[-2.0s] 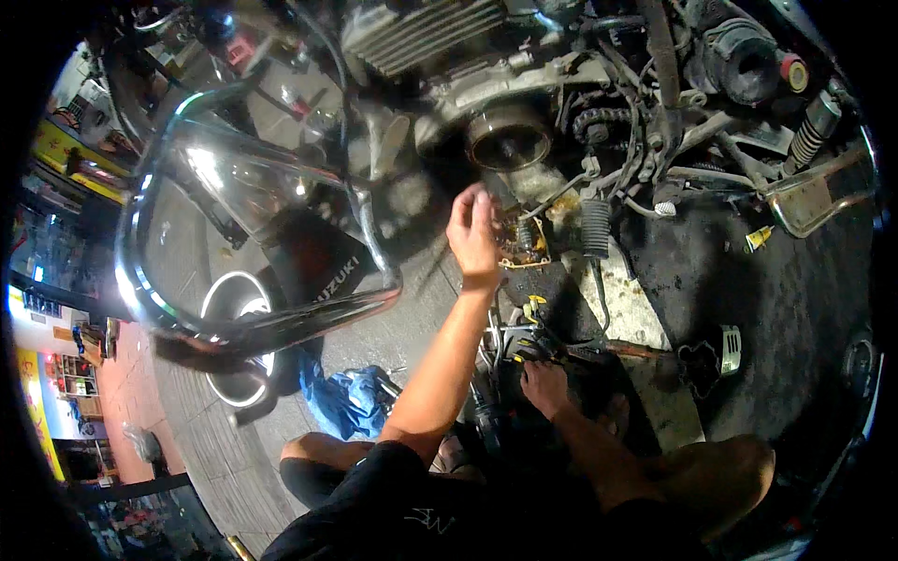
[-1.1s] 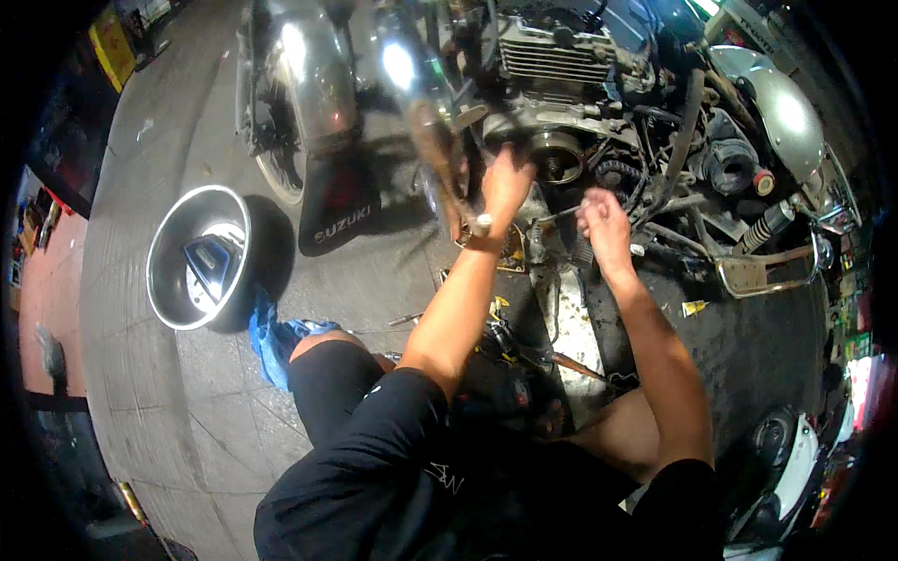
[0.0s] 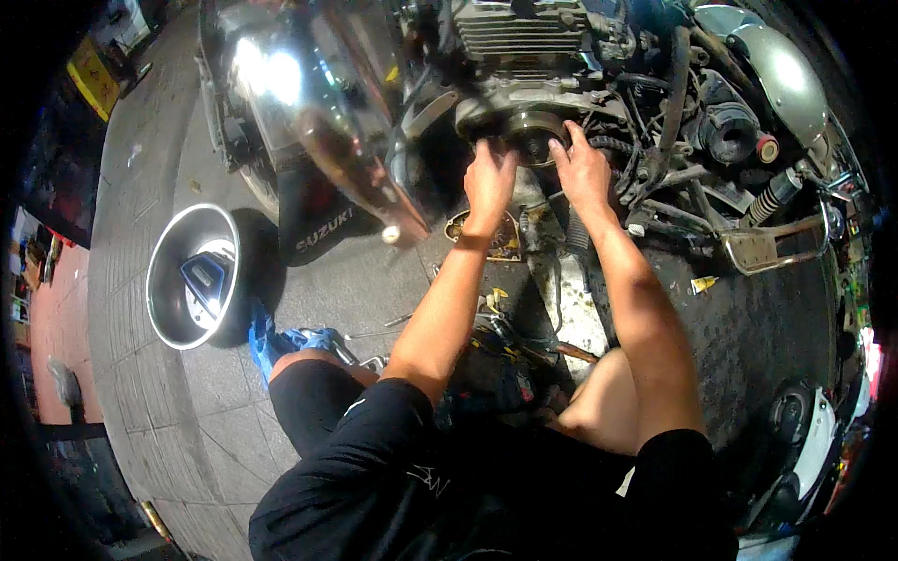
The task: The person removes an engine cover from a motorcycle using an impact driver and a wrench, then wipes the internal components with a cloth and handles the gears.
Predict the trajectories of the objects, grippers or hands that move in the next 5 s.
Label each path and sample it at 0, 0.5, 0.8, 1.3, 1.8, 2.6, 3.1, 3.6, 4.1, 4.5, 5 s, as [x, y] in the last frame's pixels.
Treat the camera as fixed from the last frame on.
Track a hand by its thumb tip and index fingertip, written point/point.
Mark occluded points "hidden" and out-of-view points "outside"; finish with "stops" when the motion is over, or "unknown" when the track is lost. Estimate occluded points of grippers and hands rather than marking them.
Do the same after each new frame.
blue cloth: [276, 344] [276, 344] [276, 344] [276, 344] [276, 344] [276, 344] [312, 347] [371, 309] [374, 309] [321, 331] [311, 338]
yellow-handled screwdriver: hidden hidden hidden hidden hidden [509, 290] [514, 317] hidden hidden hidden hidden
left hand: [514, 152]/[494, 145] [511, 151]/[496, 141] [509, 150]/[493, 138] [508, 153]/[492, 140] [503, 172]/[491, 160] [288, 372]/[285, 363] [299, 338]/[293, 335] [375, 321]/[365, 301] [347, 314]/[359, 316] [244, 324]/[256, 320] [262, 358]/[242, 340]
right hand: [555, 144]/[569, 124] [557, 148]/[571, 161] [557, 148]/[569, 159] [555, 151]/[568, 163] [555, 168]/[562, 173] [525, 286]/[517, 279] [522, 337]/[519, 326] [384, 309]/[382, 302] [361, 346]/[356, 338] [415, 338]/[416, 334] [437, 332]/[436, 321]

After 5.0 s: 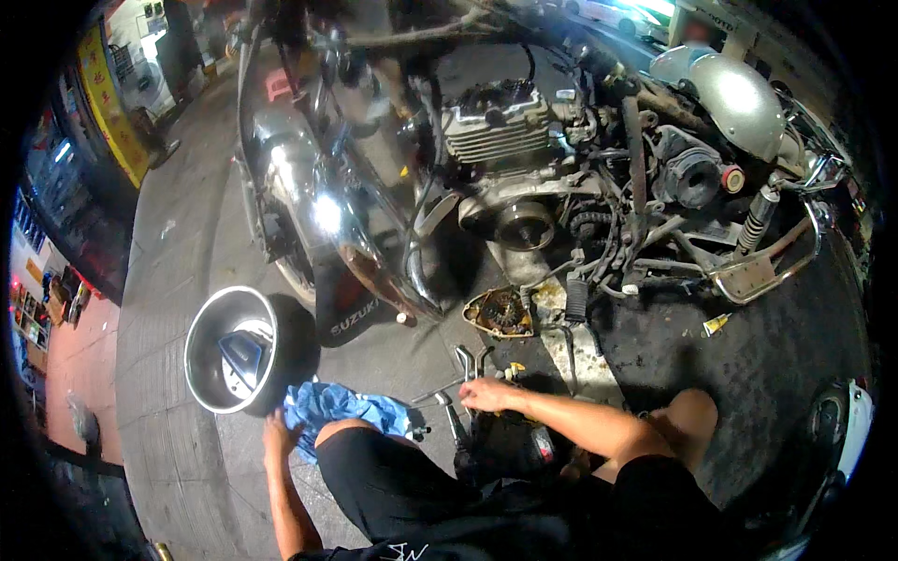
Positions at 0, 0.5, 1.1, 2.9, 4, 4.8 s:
blue cloth: [341, 411] [393, 401] [393, 401] [393, 401] [324, 418] [333, 422]
blue cordless impact driver: [484, 452] [484, 452] [484, 452] [484, 452] [483, 470] [493, 433]
left hand: [294, 429]/[275, 412] [338, 330]/[333, 298] [518, 411]/[523, 374] [486, 368]/[481, 347] [334, 442]/[321, 438] [460, 418]/[470, 405]
right hand: [457, 405]/[455, 396] [532, 353]/[524, 336] [539, 342]/[529, 327] [575, 175]/[585, 177] [495, 480]/[477, 453] [507, 454]/[493, 416]

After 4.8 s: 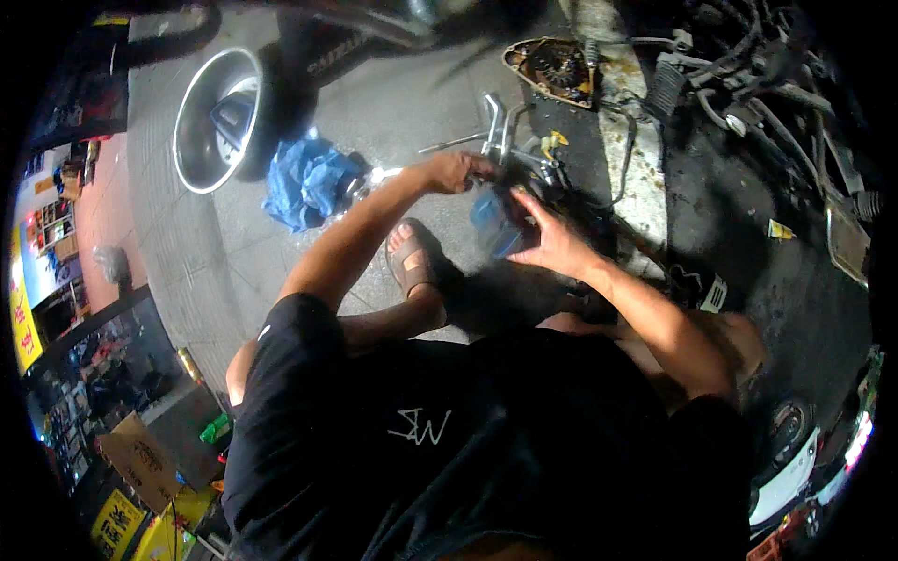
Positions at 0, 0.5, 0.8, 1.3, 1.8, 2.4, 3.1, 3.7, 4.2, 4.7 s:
blue cordless impact driver: [502, 224] [565, 196] [572, 185] [635, 130] [830, 199] [823, 225] [809, 253] [827, 256] [806, 258] [803, 257]
long thin socket extension: [449, 143] [459, 148] [467, 153] [489, 164] outside [750, 9] [794, 57] [810, 61] [817, 70] hidden
chrome socket bit: [474, 175] [398, 168] [437, 160] stops
left hand: [479, 182]/[495, 169] [454, 150]/[453, 133] [449, 140]/[448, 133] [486, 142]/[487, 133] unknown
right hand: [515, 252]/[515, 197] [557, 226]/[554, 209] [553, 219]/[551, 194] [592, 174]/[590, 135] [735, 165]/[734, 133] [748, 184]/[744, 145] [775, 209]/[768, 176] [777, 205]/[778, 183] [779, 202]/[755, 182] [774, 211]/[753, 186]

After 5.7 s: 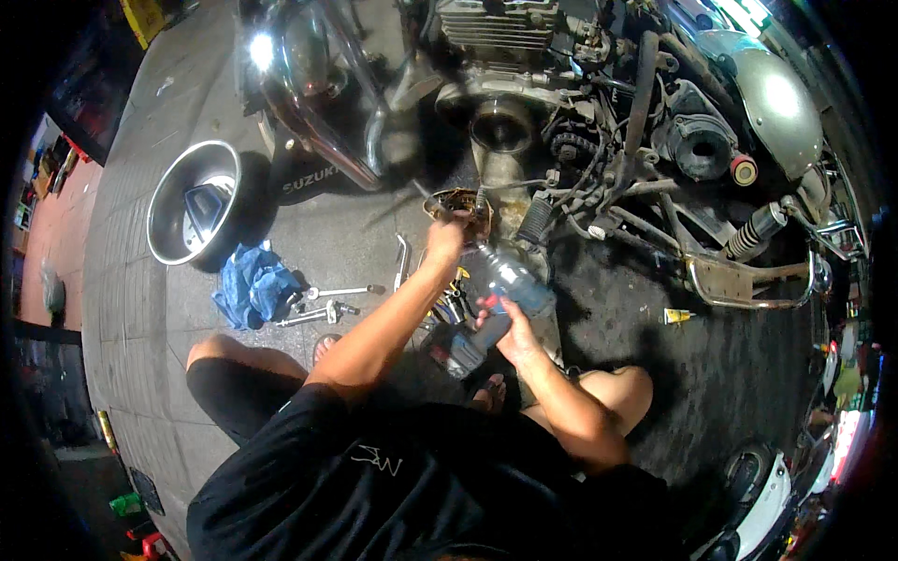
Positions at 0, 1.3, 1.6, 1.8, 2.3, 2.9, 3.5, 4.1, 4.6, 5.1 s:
blue cordless impact driver: [498, 297] [424, 343] stops
long thin socket extension: [442, 213] [367, 295] stops
left hand: [464, 214]/[471, 218] [452, 255]/[448, 259] [460, 238]/[461, 254] [458, 225]/[466, 242] [397, 282]/[388, 283] [471, 242]/[467, 242] [552, 87]/[536, 81] [429, 229]/[422, 224] [320, 350]/[321, 350] [204, 232]/[199, 219]
right hand: [503, 297]/[490, 299] [570, 102]/[585, 105] [547, 149]/[556, 150] [452, 251]/[460, 247] [576, 117]/[572, 113] [587, 98]/[582, 101] [583, 94]/[577, 100] [513, 234]/[506, 229] [509, 297]/[505, 289] [513, 312]/[510, 304]

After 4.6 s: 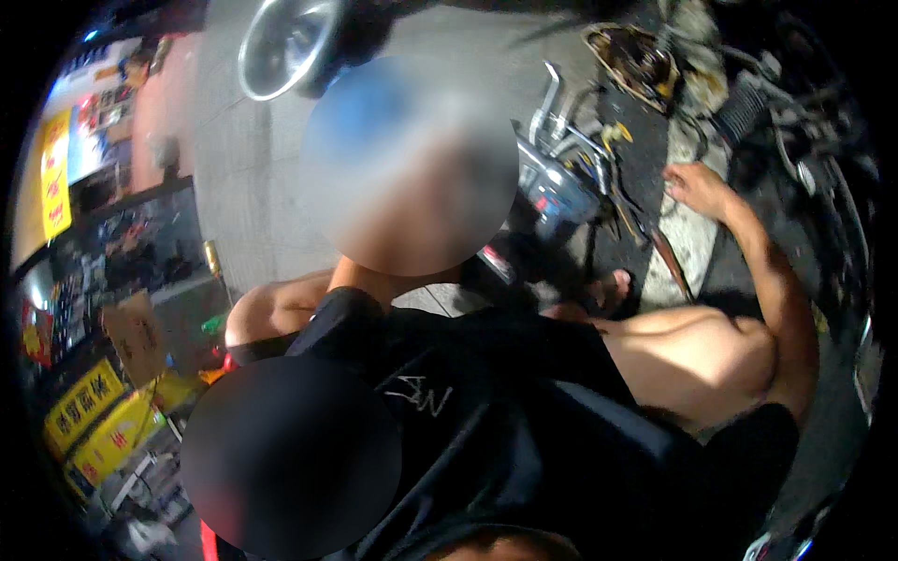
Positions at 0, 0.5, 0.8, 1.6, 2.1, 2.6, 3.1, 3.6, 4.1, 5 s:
long silver pliers: [553, 115] [553, 115] [553, 115] [601, 135] [716, 334] hidden [812, 104] [795, 75] [788, 56] [789, 72]
left hand: [436, 179]/[438, 179] [297, 62]/[291, 51] [508, 102]/[507, 93] [552, 141]/[571, 131] [711, 265]/[739, 272] unknown
right hand: [672, 190]/[670, 178] [670, 209]/[670, 197] [665, 196]/[667, 184] [667, 173]/[670, 157] [672, 225]/[661, 204] [812, 254]/[792, 235] [826, 154]/[785, 128] [800, 114]/[772, 106] [783, 95]/[761, 79] [797, 81]/[766, 74]

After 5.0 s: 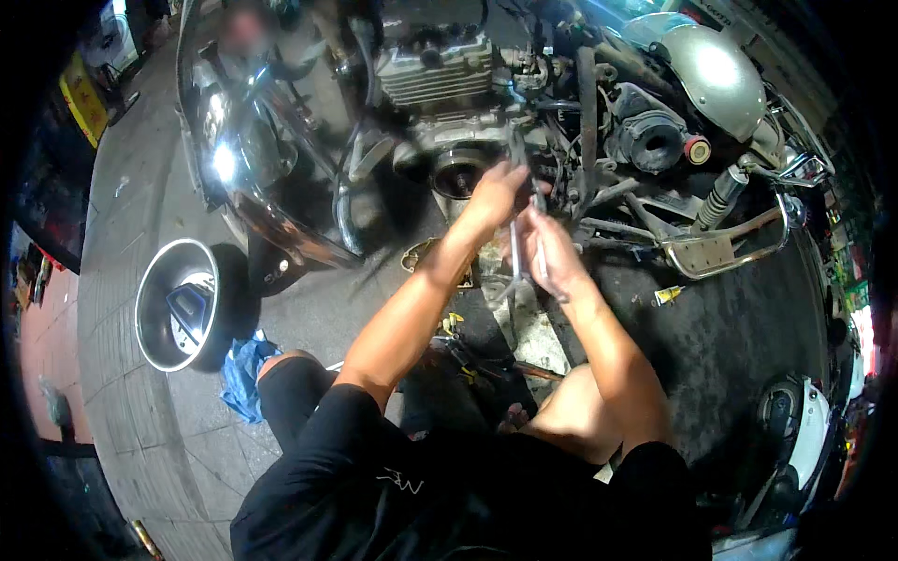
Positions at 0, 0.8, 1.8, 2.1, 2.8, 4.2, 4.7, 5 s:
long silver pliers: [525, 208] [560, 213] [573, 209] [578, 205] [574, 203] [544, 193] [533, 186] [553, 199]
left hand: [519, 170]/[528, 175] [524, 158]/[529, 164] [544, 166]/[541, 130] [549, 156]/[547, 128] [515, 142]/[506, 126] [543, 191]/[546, 207] [527, 198]/[540, 202] [547, 197]/[559, 210]
right hand: [530, 210]/[513, 223] [573, 221]/[557, 233] [570, 232]/[558, 232] [581, 238]/[570, 238] [590, 207]/[571, 217] [546, 198]/[528, 202] [536, 199]/[524, 201] [564, 209]/[543, 213]

